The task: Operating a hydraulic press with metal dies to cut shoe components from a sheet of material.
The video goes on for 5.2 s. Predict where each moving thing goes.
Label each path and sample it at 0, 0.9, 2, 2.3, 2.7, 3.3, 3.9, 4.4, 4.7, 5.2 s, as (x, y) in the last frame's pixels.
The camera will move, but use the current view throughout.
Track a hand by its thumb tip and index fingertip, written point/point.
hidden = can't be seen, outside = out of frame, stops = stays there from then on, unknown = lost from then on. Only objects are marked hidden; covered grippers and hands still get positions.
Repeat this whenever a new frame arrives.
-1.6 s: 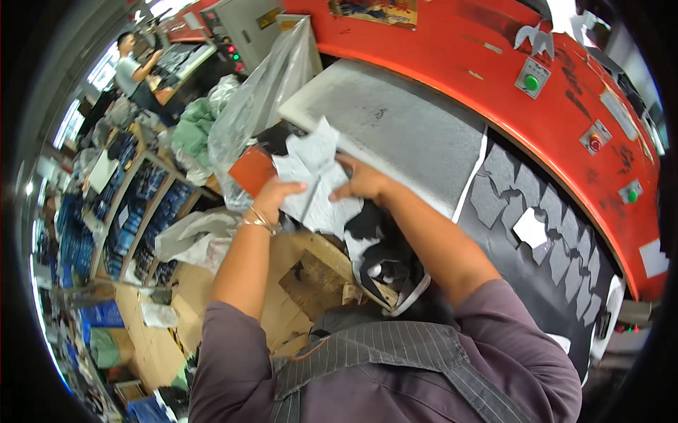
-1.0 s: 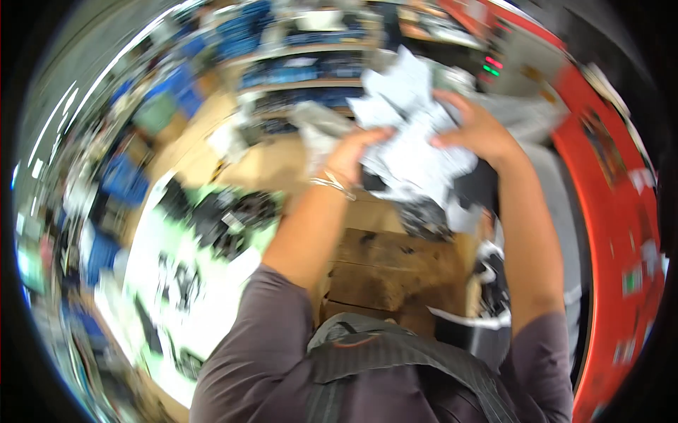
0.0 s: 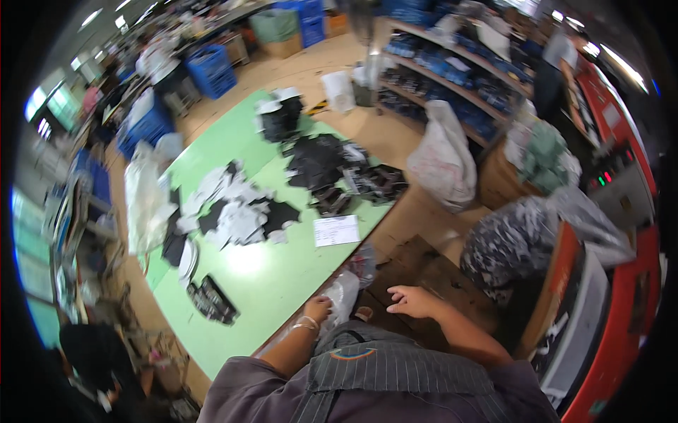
orange-handled scissors: hidden hidden (531, 418) (566, 377) (548, 410) outside outside outside outside outside
black leather offcut with white patch: outside outside (515, 409) (530, 403) (534, 400) (506, 410) outside outside outside outside
left hand: (327, 301)/(328, 302) (511, 399)/(526, 393) (558, 363)/(555, 360) (563, 363)/(560, 365) (562, 363)/(559, 361) (555, 350)/(556, 347) outside outside outside outside

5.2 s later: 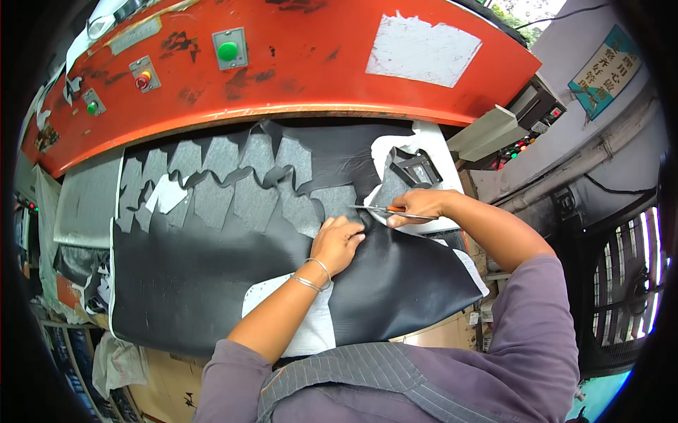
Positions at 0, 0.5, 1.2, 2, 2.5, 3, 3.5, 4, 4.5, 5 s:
orange-handled scissors: (392, 210) (353, 219) (252, 203) (217, 244) (271, 334) outside (451, 404) (331, 384) (336, 409) outside
black leather offcut with white patch: (281, 275) (263, 285) (236, 288) (194, 301) (200, 315) (391, 344) (454, 358) (305, 355) (320, 377) (358, 408)
white cut shoe piece: (166, 195) (166, 195) (166, 195) (166, 195) (166, 195) (162, 136) (160, 121) (167, 124) (175, 128) (176, 129)
left hand: (362, 237)/(361, 230) (365, 285)/(374, 281) (161, 300)/(152, 291) (122, 317)/(115, 313) (141, 215)/(143, 210) (169, 149)/(161, 133) (164, 130)/(160, 122) (176, 134)/(176, 122) (172, 129)/(173, 126) (177, 128)/(177, 125)
right hand: (387, 226)/(401, 216) (349, 238)/(368, 217) (254, 233)/(278, 197) (213, 274)/(224, 232) (276, 348)/(275, 336) (460, 416)/(466, 422) (431, 404)/(437, 409) (318, 390)/(319, 391) (324, 410)/(325, 413) outside

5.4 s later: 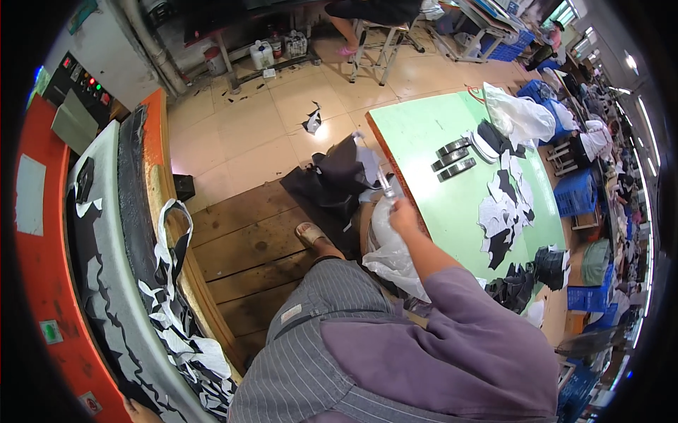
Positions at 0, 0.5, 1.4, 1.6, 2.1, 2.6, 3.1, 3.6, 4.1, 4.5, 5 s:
orange-handled scissors: (386, 186) (272, 285) (250, 226) (164, 288) hidden hidden hidden hidden hidden hidden hidden
black leather offcut with white patch: (337, 178) (333, 202) (333, 202) (333, 202) hidden hidden hidden hidden hidden hidden hidden
long black leather sheet: (83, 264) (83, 264) (83, 264) (83, 264) (83, 264) (151, 335) (152, 313) (163, 319) (181, 308) (187, 313) (187, 313)
metal cutting die: (84, 180) (84, 180) (84, 180) (84, 180) (84, 180) (84, 180) (84, 180) (84, 180) (84, 180) (84, 180) (116, 175)
white cut shoe piece: (173, 387) (290, 328) (246, 402) (246, 402) (246, 402) hidden hidden hidden hidden hidden hidden
left hand: (129, 393)/(123, 390) (258, 309)/(261, 301) (260, 382)/(235, 370) (270, 385)/(246, 380) (279, 408)/(272, 406) outside outside outside outside outside (237, 382)/(231, 390)
right hand: (392, 208)/(395, 204) (290, 310)/(285, 282) (282, 231)/(267, 207) (182, 279)/(160, 273) unknown

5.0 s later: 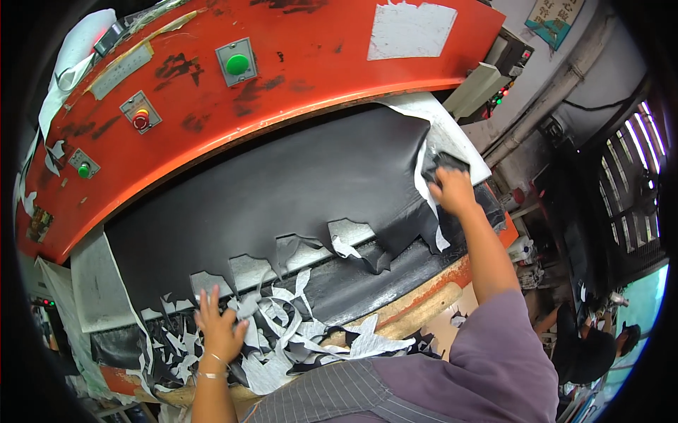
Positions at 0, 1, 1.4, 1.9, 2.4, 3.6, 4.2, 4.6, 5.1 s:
long black leather sheet: (275, 196) (275, 196) (275, 196) (278, 188) (280, 197) (178, 257) (178, 257) (179, 282) (161, 373)
metal cutting die: (449, 169) (474, 236) (470, 236) (490, 255) (168, 271) (156, 288) (153, 288) (147, 293) hidden
sliding press tray with grey cutting board: (286, 249) (286, 249) (286, 249) (286, 249) (286, 249) (286, 249) (286, 249) (147, 318) (135, 361)
left hand: (245, 326)/(232, 317) (296, 380)/(293, 355) (177, 284)/(163, 275) (141, 280)/(141, 286) (143, 274)/(142, 279) (151, 315)/(140, 299) (147, 318)/(135, 303) (148, 320)/(135, 305) (100, 314)/(111, 311)
right hand: (432, 187)/(440, 181) (479, 152)/(481, 143) (476, 235)/(471, 217) (476, 282)/(483, 282) (161, 277)/(169, 264) (172, 310)/(161, 282) (173, 311)/(159, 283) (170, 316)/(155, 286) (347, 145)/(429, 108)

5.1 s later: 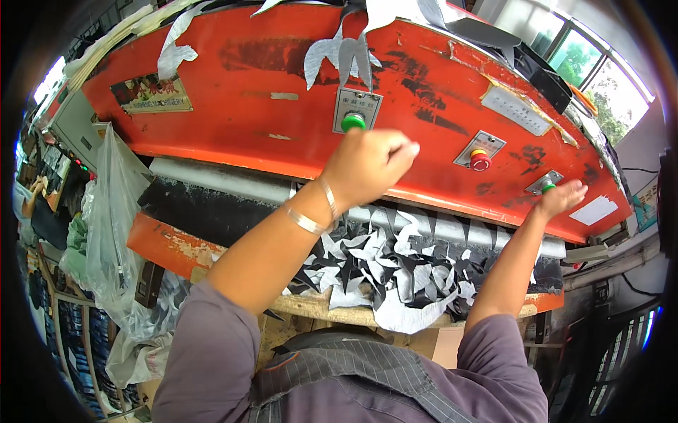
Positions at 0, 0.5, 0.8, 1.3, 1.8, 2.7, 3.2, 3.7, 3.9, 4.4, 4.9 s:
long black leather sheet: (434, 224) (434, 224) (413, 233) (400, 172) (400, 172) (400, 172) (400, 172) (400, 172) (400, 172) (413, 191) (414, 165)
metal cutting die: hidden hidden hidden (313, 179) (301, 205) (361, 181) (360, 184) (360, 184) (360, 184) (360, 184) (339, 194)
cut shoe piece, white backing: hidden hidden hidden hidden (280, 238) (249, 217) stops
sliding press tray with grey cutting board: (360, 217) (345, 231) (342, 220) (352, 218) (352, 218) (352, 218) (352, 218) (352, 218) (364, 219) (351, 210) (367, 207)
left hand: (411, 150)/(403, 157) (335, 316)/(327, 312) (335, 307)/(325, 305) (303, 220)/(308, 211) (271, 225)/(269, 219) (335, 205)/(331, 173) (334, 173)/(335, 154) (364, 203)/(351, 210) (334, 332)/(327, 304) (327, 326)/(321, 308) (328, 215)/(312, 168)
right hand: (574, 178)/(580, 181) (349, 334)/(352, 312) (347, 327)/(354, 313) (313, 196)/(317, 170) (304, 227)/(304, 209) (376, 207)/(380, 181) (447, 169)/(459, 157) (498, 177)/(515, 167) (363, 341)/(360, 305) (361, 316)/(358, 301) (342, 217)/(346, 194)

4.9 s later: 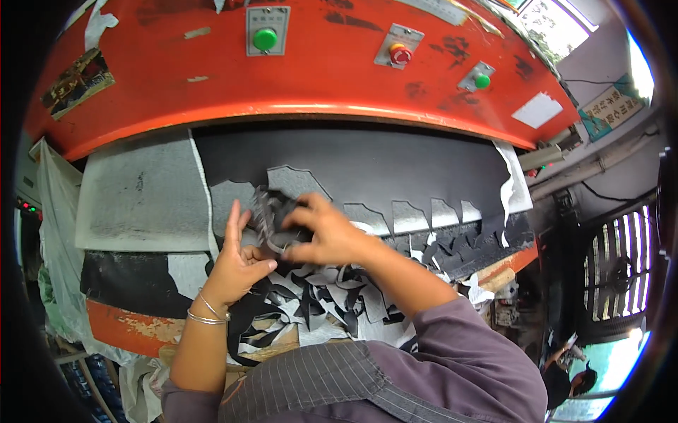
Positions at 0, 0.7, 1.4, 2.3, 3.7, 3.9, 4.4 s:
metal cutting die: (280, 222) (348, 170) (347, 177) hidden (378, 178) (386, 169) (392, 179)
black cut shoe piece: (265, 241) (309, 302) stops
sliding press tray with grey cutting board: (312, 222) (312, 222) (312, 222) (352, 237) (367, 219) stops
left hand: (272, 261)/(236, 204) (302, 239)/(298, 204) (326, 225)/(314, 185) (390, 366)/(383, 341) (327, 297)/(305, 251) (381, 240)/(367, 203) (397, 233)/(389, 215)
right hand: (290, 258)/(288, 225) (358, 194)/(357, 163) (365, 210)/(377, 170) (413, 360)/(403, 333) (394, 204)/(390, 182) (399, 195)/(398, 162) (415, 210)/(419, 179)

